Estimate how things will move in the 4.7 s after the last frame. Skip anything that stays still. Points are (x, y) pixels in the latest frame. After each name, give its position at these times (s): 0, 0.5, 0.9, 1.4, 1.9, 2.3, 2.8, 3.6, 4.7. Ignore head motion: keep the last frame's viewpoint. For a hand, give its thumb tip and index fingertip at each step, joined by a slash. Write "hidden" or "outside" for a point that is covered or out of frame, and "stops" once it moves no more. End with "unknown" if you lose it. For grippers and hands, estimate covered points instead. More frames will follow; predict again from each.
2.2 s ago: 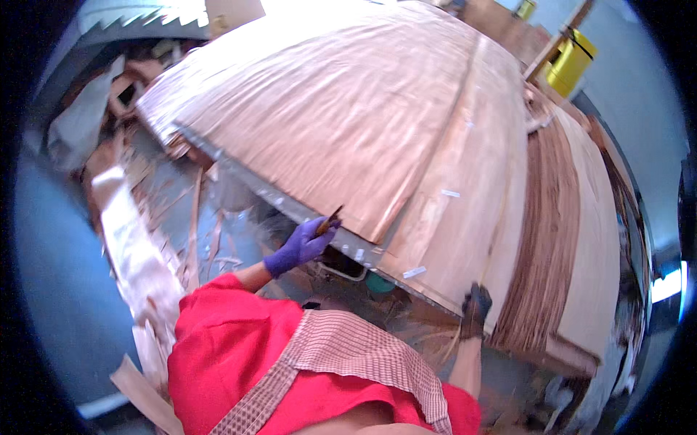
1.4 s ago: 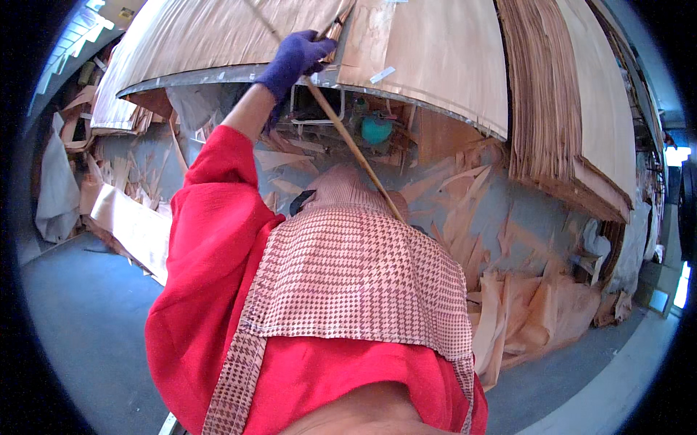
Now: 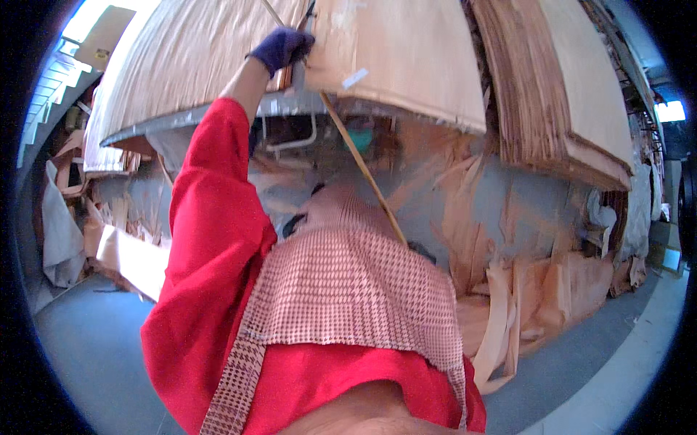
small wooden-handled knife: (302, 27) outside (311, 21) (415, 44) (524, 75) (523, 89) (521, 114) (497, 114) (478, 121)
long thin bamboo stick: (331, 112) (430, 126) (476, 143) (549, 174) (601, 203) (643, 206) (637, 195) hidden hidden
veneer sheet with white tape patches: (392, 43) (404, 1) outside (493, 16) (566, 73) (602, 80) (601, 79) (579, 87) (572, 83)
narrow veneer strip: hidden hidden hidden hidden (463, 9) (533, 4) (537, 2) (529, 35) (527, 34)
left hand: (308, 48)/(309, 46) (311, 25)/(311, 23) (317, 40)/(312, 49) (419, 62)/(412, 65) (530, 90)/(524, 94) (531, 98)/(530, 102) (520, 98)/(518, 92) (505, 115)/(498, 107) (488, 125)/(483, 118)
right hand: (445, 259)/(445, 258) (445, 247)/(445, 245) (480, 147)/(481, 137) (535, 138)/(530, 129) (612, 156)/(606, 145) (652, 167)/(648, 160) (645, 162)/(643, 159) (615, 166)/(615, 159) (616, 160)/(617, 154)

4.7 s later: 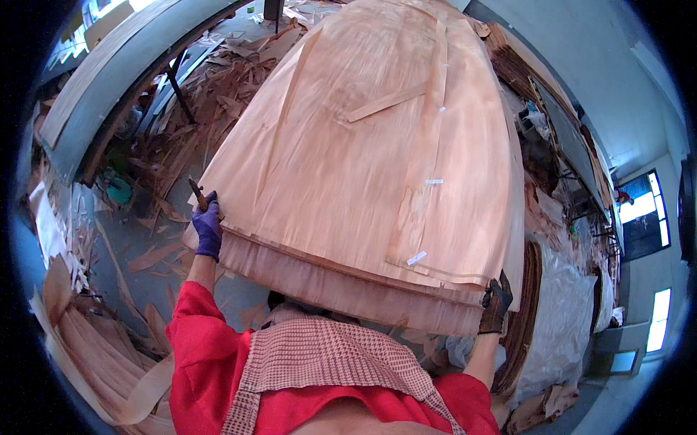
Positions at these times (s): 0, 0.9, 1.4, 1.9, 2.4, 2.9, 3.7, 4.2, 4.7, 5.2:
small wooden-handled knife: (198, 196) (208, 197) (210, 198) (204, 199) (201, 205) (198, 213) (340, 241) (339, 238) (335, 239) (338, 234)
long thin bamboo stick: hidden (484, 335) (475, 347) (473, 341) (470, 336) (463, 319) (470, 295) (496, 305) (546, 253) (507, 179)
veneer sheet with white tape patches: (370, 147) (371, 180) (374, 181) (390, 233) (368, 243) (395, 192) (383, 155) (398, 153) (423, 164) (396, 143)
narrow veneer strip: (387, 102) (399, 95) (399, 95) (399, 95) (399, 95) (399, 95) (399, 95) (399, 95) (506, 123) (529, 88)
left hand: (215, 203)/(213, 195) (222, 201)/(222, 197) (224, 202)/(224, 198) (221, 217)/(220, 198) (214, 213)/(213, 195) (215, 220)/(216, 211) (335, 244)/(341, 229) (331, 242)/(338, 227) (327, 245)/(336, 227) (332, 240)/(338, 227)
right hand: (494, 281)/(501, 272) (490, 282)/(499, 279) (490, 288)/(499, 284) (479, 289)/(482, 288) (479, 291)/(483, 289) (443, 339)/(443, 342) (456, 302)/(452, 304) (480, 308)/(476, 311) (505, 351)/(502, 354) (472, 286)/(472, 280)

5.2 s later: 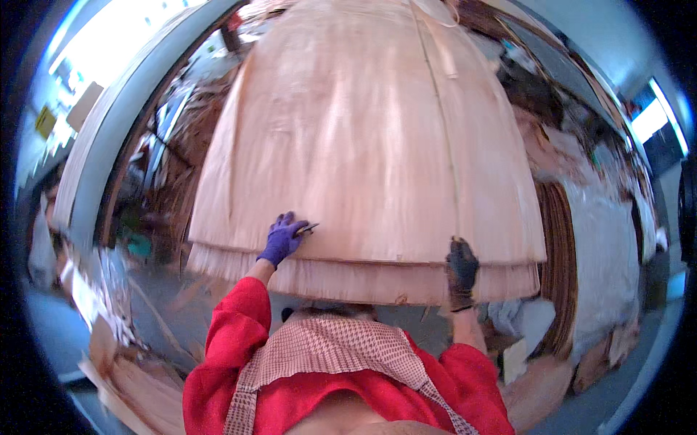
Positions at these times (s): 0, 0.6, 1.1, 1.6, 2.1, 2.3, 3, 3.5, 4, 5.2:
small wooden-handled knife: (306, 228) (223, 259) (216, 233) (174, 236) (109, 234) (94, 240) (96, 291) (139, 349) (161, 353) (119, 265)
long thin bamboo stick: (442, 120) (263, 164) (235, 128) (174, 123) (110, 206) (106, 194) (95, 153) stops
teal pump spray bottle: (138, 246) (138, 246) (138, 246) (138, 246) (138, 246) (138, 246) (138, 246) (138, 246) (143, 241) (136, 272)
narrow veneer strip: (436, 15) (281, 35) (191, 76) (149, 83) hidden hidden hidden hidden hidden (168, 55)
left hand: (302, 236)/(305, 222) (223, 267)/(221, 253) (218, 240)/(218, 229) (177, 242)/(181, 234) (110, 239)/(117, 236) (98, 244)/(99, 243) (98, 292)/(94, 287) (139, 348)/(140, 346) (161, 350)/(164, 349) (118, 271)/(120, 264)
right hand: (452, 249)/(453, 243) (337, 257)/(335, 257) (303, 232)/(300, 232) (205, 198)/(209, 201) (118, 215)/(118, 214) (139, 218)/(138, 216) (161, 267)/(164, 265) (143, 261)/(147, 256) (147, 237)/(149, 232) (138, 286)/(141, 281)

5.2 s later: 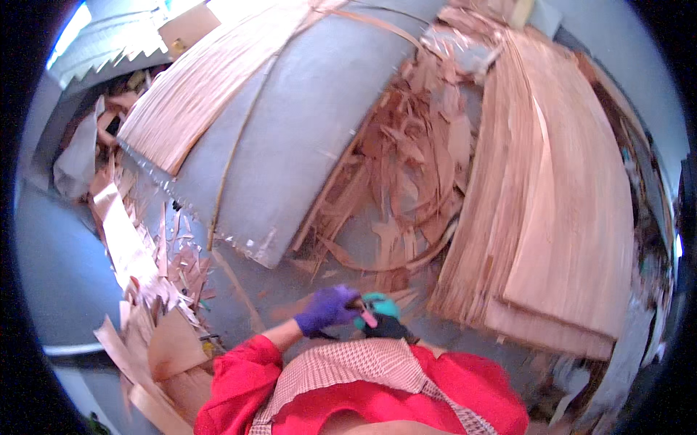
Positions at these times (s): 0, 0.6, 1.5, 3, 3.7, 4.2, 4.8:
small wooden-handled knife: (354, 302) (396, 210) (514, 161) (503, 182) (504, 181) (505, 179) (529, 215)
teal pump spray bottle: (375, 311) (419, 262) (571, 228) (577, 187) (570, 144) (568, 191) (541, 265)
left hand: (355, 312)/(352, 300) (400, 226)/(393, 217) (519, 175)/(512, 176) (511, 194)/(505, 195) (511, 192)/(506, 193) (511, 190)/(506, 191) (549, 225)/(542, 240)
right hand: (359, 326)/(360, 318) (393, 275)/(395, 270) (581, 262)/(566, 265) (593, 232)/(584, 242) (591, 202)/(579, 213) (583, 254)/(565, 263) (566, 279)/(550, 286)

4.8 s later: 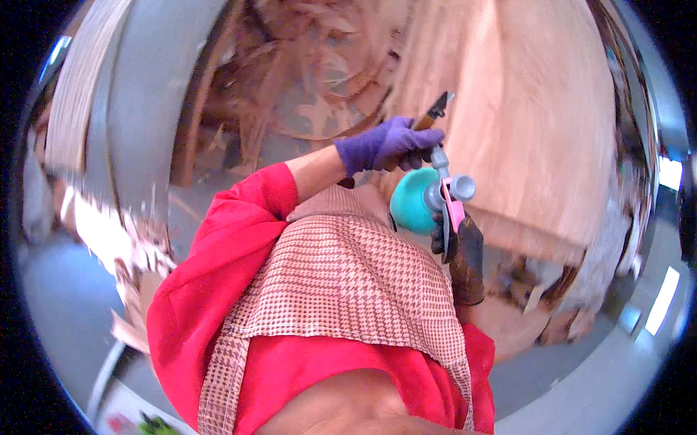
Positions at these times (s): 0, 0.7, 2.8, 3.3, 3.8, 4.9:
small wooden-handled knife: (431, 113) (382, 123) (242, 254) (111, 83) (85, 67) (77, 76)
long thin bamboo stick: outside outside outside outside (112, 7) hidden
teal pump spray bottle: (423, 199) (463, 174) (218, 65) (218, 65) hidden hidden
large wrinkled veneer sheet: (76, 87) (76, 87) (76, 87) (76, 87) (76, 87) outside
left hand: (461, 131)/(453, 148) (412, 124)/(423, 130) (249, 245)/(257, 241) (114, 85)/(134, 72) (86, 68)/(100, 63) (79, 80)/(84, 78)
right hand: (481, 211)/(460, 211) (504, 151)/(498, 170) (303, 98)/(297, 96) (165, 80)/(162, 88) (106, 50)/(118, 47) unknown

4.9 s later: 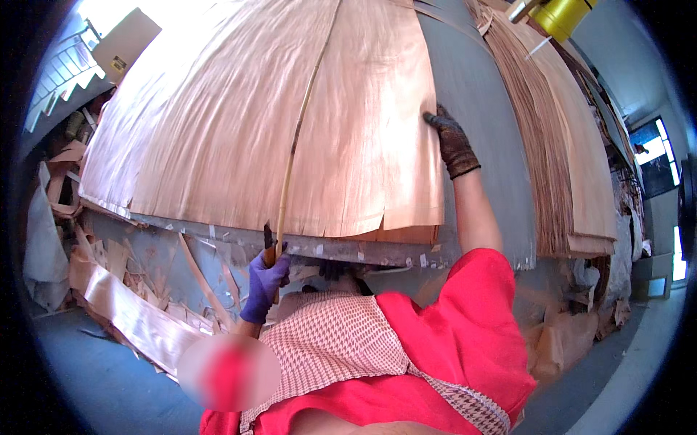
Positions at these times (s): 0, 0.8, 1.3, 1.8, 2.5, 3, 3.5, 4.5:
small wooden-handled knife: (269, 246) (285, 231) (321, 246) (288, 286) (222, 272) (91, 315) (122, 278) (57, 270)
long thin bamboo stick: (303, 112) (346, 86) (403, 119) (414, 120) (366, 138) (244, 197) (243, 199) (194, 207)
narrow veneer strip: (446, 20) (446, 20) (446, 20) (557, 67) (584, 114) (461, 142) (461, 142) hidden
large wrinkled veneer sheet: (305, 114) (301, 102) (301, 93) stops
left hand: (287, 257)/(287, 253) (294, 241)/(290, 224) (320, 257)/(318, 238) (298, 291)/(294, 277) (217, 276)/(209, 251) (96, 318)/(93, 310) (117, 279)/(115, 267) (56, 271)/(55, 267)
right hand: (427, 112)/(432, 103) (428, 134)/(430, 125) (435, 86)/(431, 88) (408, 132)/(405, 130) (357, 143)/(353, 138) (295, 170)/(280, 167) (196, 234)/(183, 225) (184, 192)/(178, 191)

